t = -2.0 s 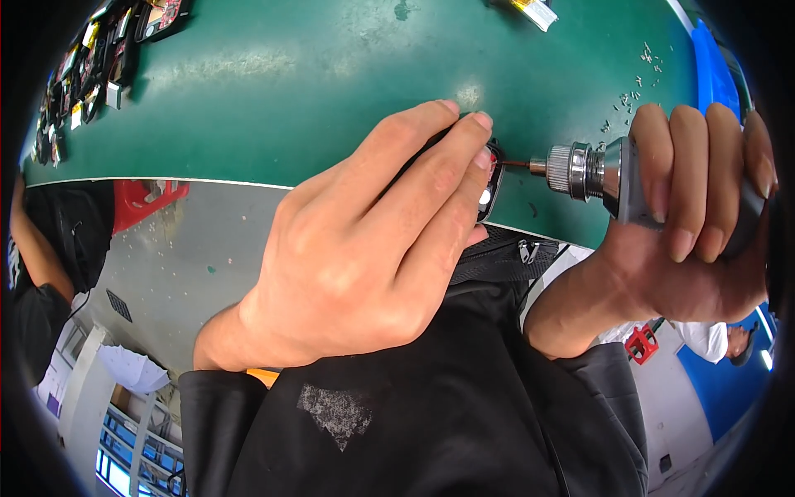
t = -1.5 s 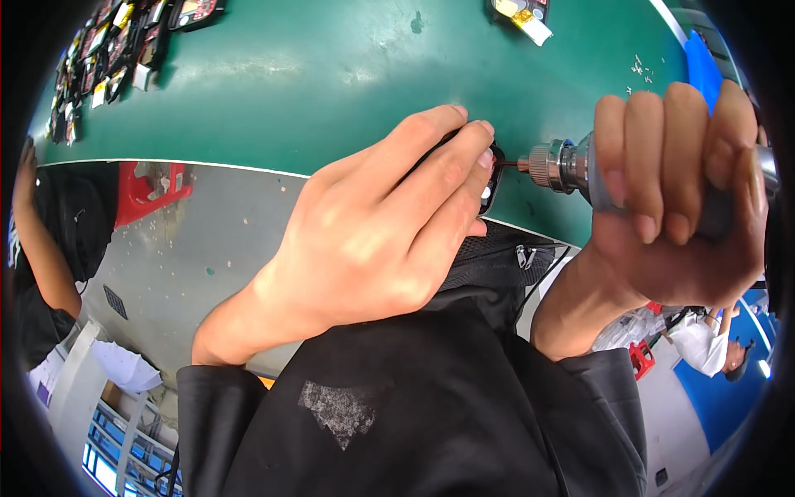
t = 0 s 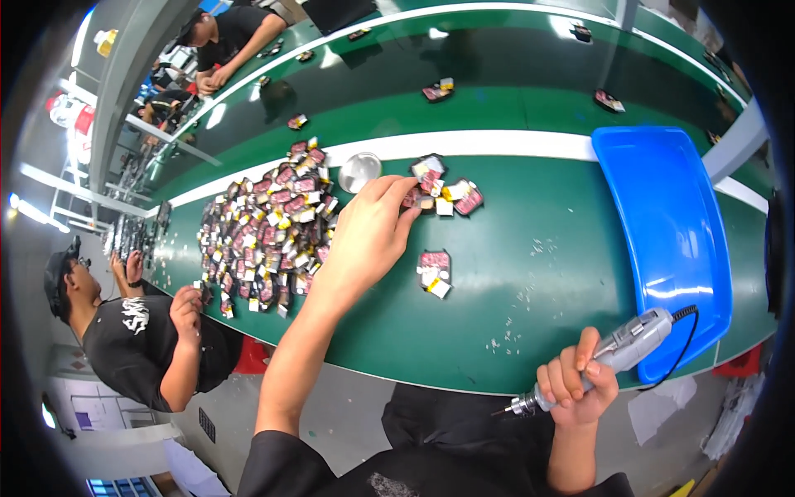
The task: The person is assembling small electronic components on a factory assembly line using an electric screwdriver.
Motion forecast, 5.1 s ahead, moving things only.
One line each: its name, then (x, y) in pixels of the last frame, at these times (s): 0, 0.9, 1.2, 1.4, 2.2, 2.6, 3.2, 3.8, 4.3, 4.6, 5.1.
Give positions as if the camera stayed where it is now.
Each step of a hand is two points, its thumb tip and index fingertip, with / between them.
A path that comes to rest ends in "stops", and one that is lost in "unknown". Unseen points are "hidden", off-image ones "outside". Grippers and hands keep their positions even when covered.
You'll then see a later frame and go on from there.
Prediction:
grey electric screwdriver: (602, 360) (607, 356) (610, 353) (606, 347) (608, 356) (609, 358) (607, 360) (607, 365) (609, 366) (633, 397) (624, 408)
blue plastic tray: (665, 242) (665, 242) (665, 242) (665, 242) (665, 242) (665, 242) (665, 242) (665, 242) (665, 242) (665, 242) (677, 277)
bunch of small electronic modules: (445, 186) (445, 186) (445, 186) (445, 186) (454, 197) (534, 204) (662, 273) stops
small black electronic module: (434, 271) (434, 271) (434, 271) (434, 271) (434, 271) (434, 271) (434, 271) (492, 256) hidden hidden hidden
small black electronic module: (298, 122) (294, 119) (380, 175) (412, 228) hidden hidden hidden hidden hidden hidden hidden
left hand: (410, 205)/(408, 178) (298, 128)/(299, 111) (376, 193)/(384, 158) (396, 249)/(411, 209) (464, 204)/(457, 182) (549, 203)/(546, 188) (622, 289)/(660, 234) (509, 286)/(528, 256) (595, 261)/(607, 229) (646, 233)/(661, 189) (630, 254)/(648, 203)
right hand: (594, 365)/(587, 363) (593, 366)/(583, 365) (593, 364)/(584, 363) (591, 362)/(584, 361) (595, 361)/(587, 360) (585, 362)/(578, 362) (604, 363)/(594, 361) (591, 374)/(582, 371) (589, 375)/(580, 373) (595, 408)/(591, 402) (597, 422)/(590, 416)

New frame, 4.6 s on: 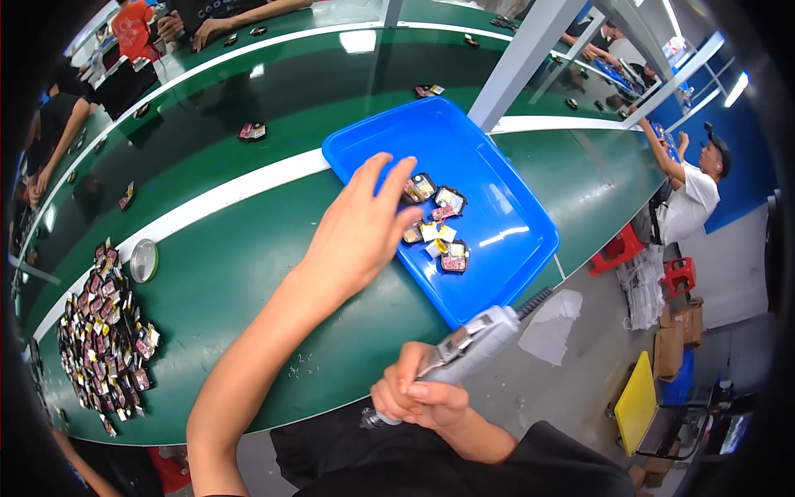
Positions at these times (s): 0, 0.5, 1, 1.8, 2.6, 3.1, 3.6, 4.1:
grey electric screwdriver: (453, 360) (448, 374) (450, 343) (418, 378) (324, 378) (326, 376) (339, 378) (365, 337)
blue plastic tray: (447, 205) (456, 231) (385, 235) stops
left hand: (401, 209)/(399, 162) (399, 233)/(399, 180) (291, 254)/(293, 244) (235, 326)/(241, 317) (253, 397)/(251, 392) (254, 406)/(267, 401) (271, 408)/(276, 410) (295, 394)/(289, 387)
right hand: (415, 387)/(407, 385) (426, 398)/(417, 396) (433, 353)/(428, 350) (420, 381)/(417, 375) (333, 362)/(337, 346) (337, 355)/(338, 340) (352, 356)/(351, 341) (379, 311)/(375, 311)

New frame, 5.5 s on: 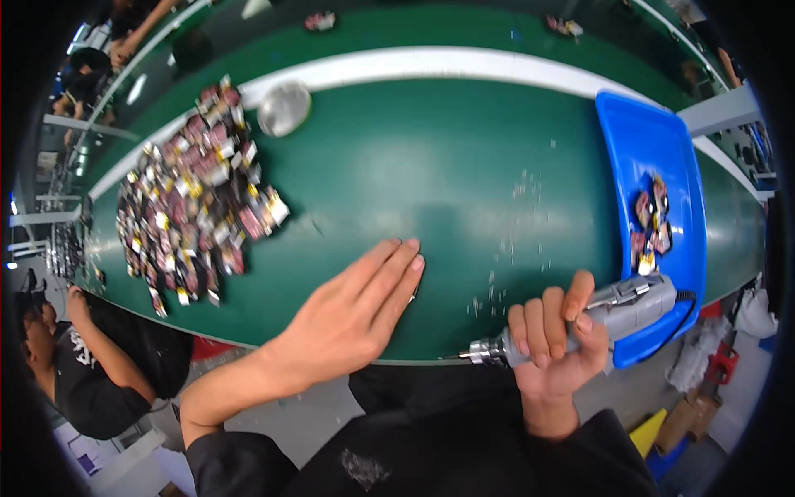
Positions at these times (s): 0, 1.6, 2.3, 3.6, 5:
grey electric screwdriver: (584, 323) (514, 318) (516, 316) (603, 317) (563, 375)
small black electronic module: (405, 293) (410, 329) (400, 334) hidden hidden
left hand: (390, 307)/(408, 265) (409, 333)/(420, 318) (422, 351)/(425, 321) (452, 196)/(459, 187) (427, 367)/(439, 367)
right hand: (583, 317)/(575, 313) (578, 308)/(556, 299) (491, 328)/(501, 308) (590, 323)/(582, 318) (634, 382)/(637, 358)

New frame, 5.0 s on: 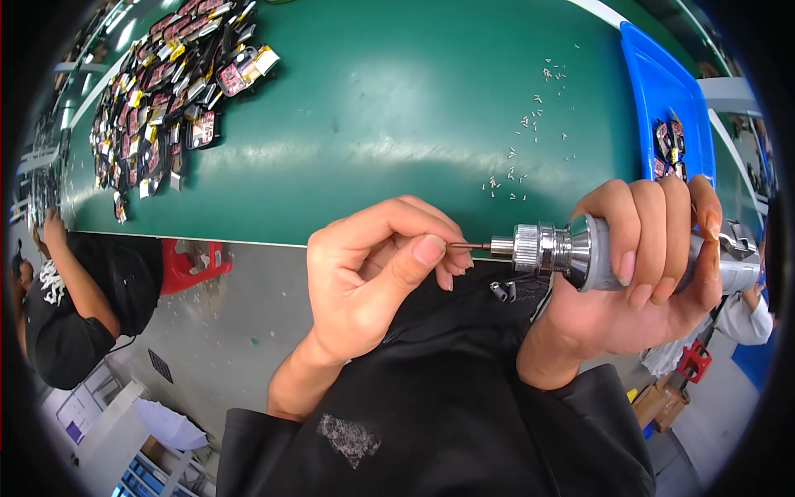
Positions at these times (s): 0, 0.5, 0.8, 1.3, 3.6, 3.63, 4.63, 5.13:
grey electric screwdriver: (627, 253) (620, 255) (622, 221) (621, 214) (595, 186) (594, 186) (681, 236) (641, 232)
small black electronic module: hidden hidden hidden outside (459, 215) (459, 216) (303, 135) hidden
left hand: (439, 240)/(453, 246) (455, 246)/(447, 242) (460, 232)/(455, 182) outside (406, 236)/(431, 199) (407, 236)/(432, 200) (279, 172)/(280, 127) (465, 136)/(495, 111)
right hand: (717, 256)/(714, 230) (698, 256)/(693, 224) (685, 206)/(679, 183) (630, 195)/(622, 194) (670, 156)/(637, 143) (668, 155)/(635, 143) (699, 216)/(692, 200) (633, 224)/(625, 214)

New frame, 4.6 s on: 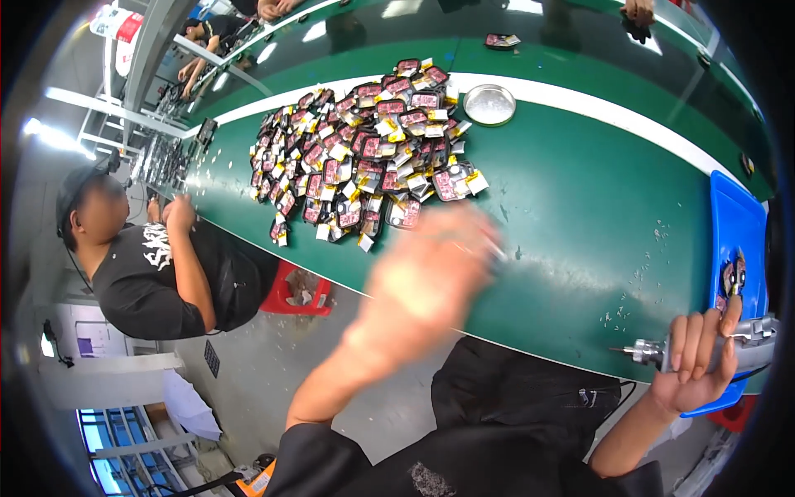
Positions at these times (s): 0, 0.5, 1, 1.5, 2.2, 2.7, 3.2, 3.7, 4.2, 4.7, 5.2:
grey electric screwdriver: (708, 350) (688, 349) (693, 345) (685, 347) (675, 330) (690, 321) (682, 314) (677, 329) (613, 364) (662, 342) (644, 324)
small black electronic module: hidden hidden hidden hidden hidden (464, 27) (421, 38) (580, 280) (569, 321) (564, 332) (566, 333)
left hand: (460, 272)/(476, 243) (585, 271)/(608, 256) (597, 268)/(611, 262) (575, 325)/(581, 323) (560, 317)/(576, 313) (485, 96)/(486, 64) (419, 48)/(416, 37) (527, 290)/(566, 262) (535, 335)/(559, 310) (528, 340)/(552, 320) (535, 339)/(554, 321)
right hand: (722, 335)/(720, 324) (683, 344)/(679, 337) (685, 344)/(681, 339) (730, 337)/(728, 326) (719, 316)/(714, 306) (704, 307)/(700, 303) (687, 300)/(681, 297) (675, 323)/(669, 318) (583, 362)/(582, 354) (713, 329)/(699, 322) (689, 309)/(674, 318)

